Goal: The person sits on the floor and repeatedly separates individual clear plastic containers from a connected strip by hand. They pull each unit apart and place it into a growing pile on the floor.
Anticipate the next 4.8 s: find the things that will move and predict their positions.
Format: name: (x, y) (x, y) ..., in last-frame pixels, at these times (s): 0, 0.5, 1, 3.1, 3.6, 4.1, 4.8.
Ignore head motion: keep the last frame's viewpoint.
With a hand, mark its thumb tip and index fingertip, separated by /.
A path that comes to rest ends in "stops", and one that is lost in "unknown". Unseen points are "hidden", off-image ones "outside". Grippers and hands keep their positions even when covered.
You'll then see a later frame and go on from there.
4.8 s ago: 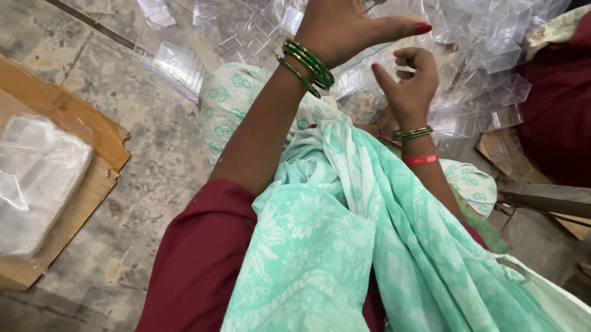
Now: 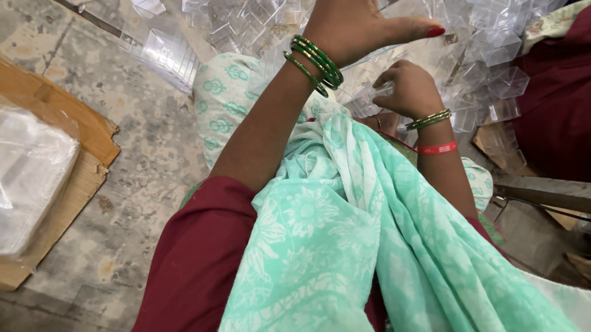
stack of clear plastic containers: hidden hidden hidden hidden (366, 47) (367, 63) (358, 78)
left hand: (428, 32)/(378, 13) (426, 37)/(378, 23) (423, 38)/(394, 20) unknown
right hand: (379, 102)/(380, 89) (360, 81)/(364, 68) (330, 95)/(340, 71) (358, 94)/(398, 38) (438, 17)/outside (462, 54)/(456, 22) (421, 76)/(437, 43)

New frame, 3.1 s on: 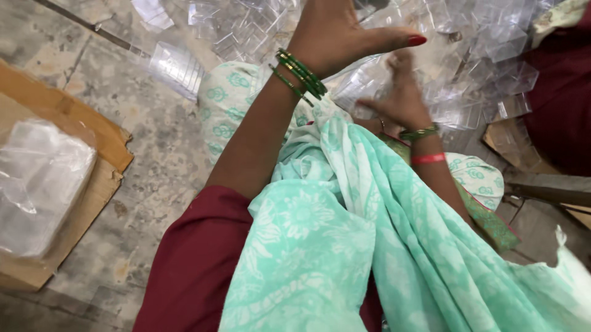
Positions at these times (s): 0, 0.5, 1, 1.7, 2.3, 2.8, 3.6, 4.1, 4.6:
stack of clear plastic containers: hidden (362, 50) (365, 66) (356, 80) (360, 81) (358, 83) (348, 85) (345, 87) (340, 85)
right hand: (359, 96)/(397, 39) (429, 17)/outside (459, 53)/(452, 21) (420, 76)/(435, 43) (411, 83)/(432, 49) (407, 84)/(428, 50) (401, 88)/(422, 52) (400, 88)/(420, 55) (393, 93)/(425, 46)

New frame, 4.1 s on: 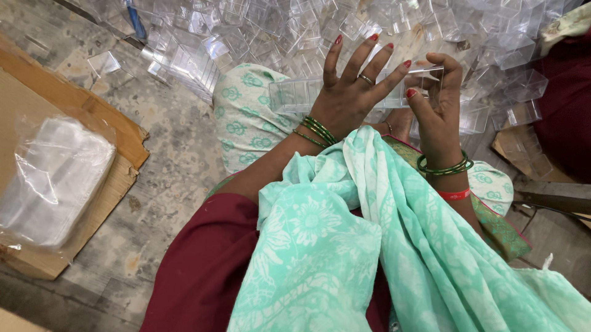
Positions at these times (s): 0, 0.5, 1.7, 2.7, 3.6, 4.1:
stack of clear plastic containers: (356, 91) (352, 89) (383, 73) (364, 77) (361, 67) (358, 68)
left hand: (390, 99)/(405, 61) (419, 89)/(408, 64) (312, 43)/(321, 55) (265, 23)/(302, 43) (279, 38)/(287, 16) (279, 40)/(286, 22)
right hand: (410, 93)/(430, 61) (403, 97)/(435, 53) (470, 69)/(463, 55) (447, 78)/(441, 64) (460, 70)/(429, 83) (454, 71)/(429, 86)

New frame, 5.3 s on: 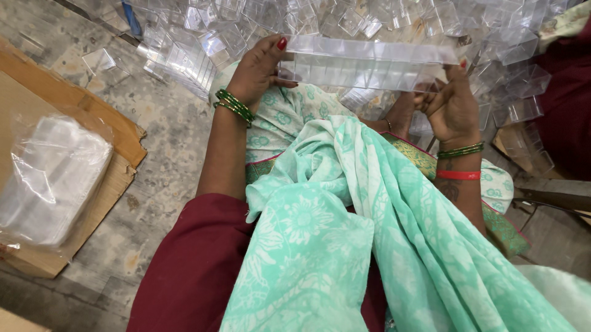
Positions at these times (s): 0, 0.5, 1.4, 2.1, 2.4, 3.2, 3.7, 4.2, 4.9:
stack of clear plastic containers: (368, 64) (407, 43) (408, 40) (416, 41) (411, 59) (87, 113) (158, 109) (157, 93) (152, 97)
left hand: (280, 42)/(289, 38) (300, 55)/(312, 56) (318, 74)/(328, 79) (318, 81)/(325, 80) (329, 133)/(330, 97) (172, 134)/(125, 109) (212, 122)/(180, 110) (217, 118)/(188, 106) (258, 128)/(258, 118)
right hand: (466, 65)/(437, 57) (525, 23)/(484, 20) outside/(519, 15) outside/(512, 17) (504, 36)/outside (397, 124)/(375, 67) (394, 106)/(370, 64) (335, 86)/(310, 58) (335, 97)/(316, 69)

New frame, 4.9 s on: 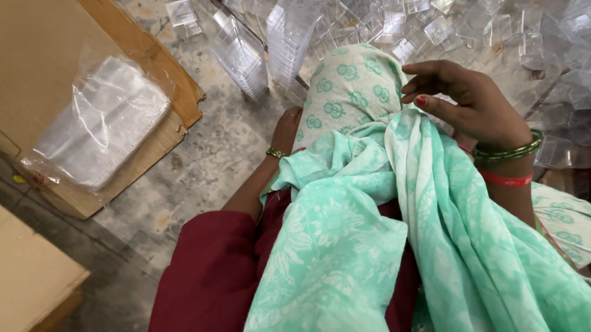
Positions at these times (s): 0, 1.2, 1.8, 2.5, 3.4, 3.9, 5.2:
stack of clear plastic containers: (289, 42) (284, 42) (286, 43) (340, 22) (518, 40) (513, 45) (515, 49)
left hand: (303, 114)/(305, 104) (297, 72)/(251, 66) (298, 71)/(262, 67) (304, 82)/(279, 59) (410, 89)/(393, 47) (400, 62)/(382, 50) (478, 46)/(449, 21)
right hand: (421, 102)/(409, 69) (446, 119)/(435, 87) (426, 121)/(419, 85) (367, 8)/outside (525, 32)/(585, 6) (513, 37)/(576, 13) (575, 46)/(578, 27)

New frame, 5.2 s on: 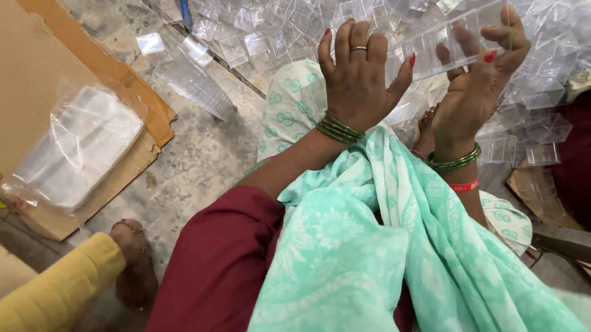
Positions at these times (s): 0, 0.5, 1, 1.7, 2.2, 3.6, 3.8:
stack of clear plastic containers: (411, 57) (408, 61) (408, 57) (308, 63) (169, 117) (176, 107) (176, 107)
left hand: (408, 58)/(381, 38) (413, 56)/(448, 26) (464, 67)/(491, 21) (303, 119)/(271, 84) (210, 140)/(181, 121) (269, 125)/(252, 127) outside
right hand: (486, 52)/(490, 36) (510, 69)/(492, 36) (510, 77)/(492, 34) (488, 109)/(507, 44) (448, 89)/(459, 40) (445, 48)/(460, 27) (391, 71)/(405, 40)

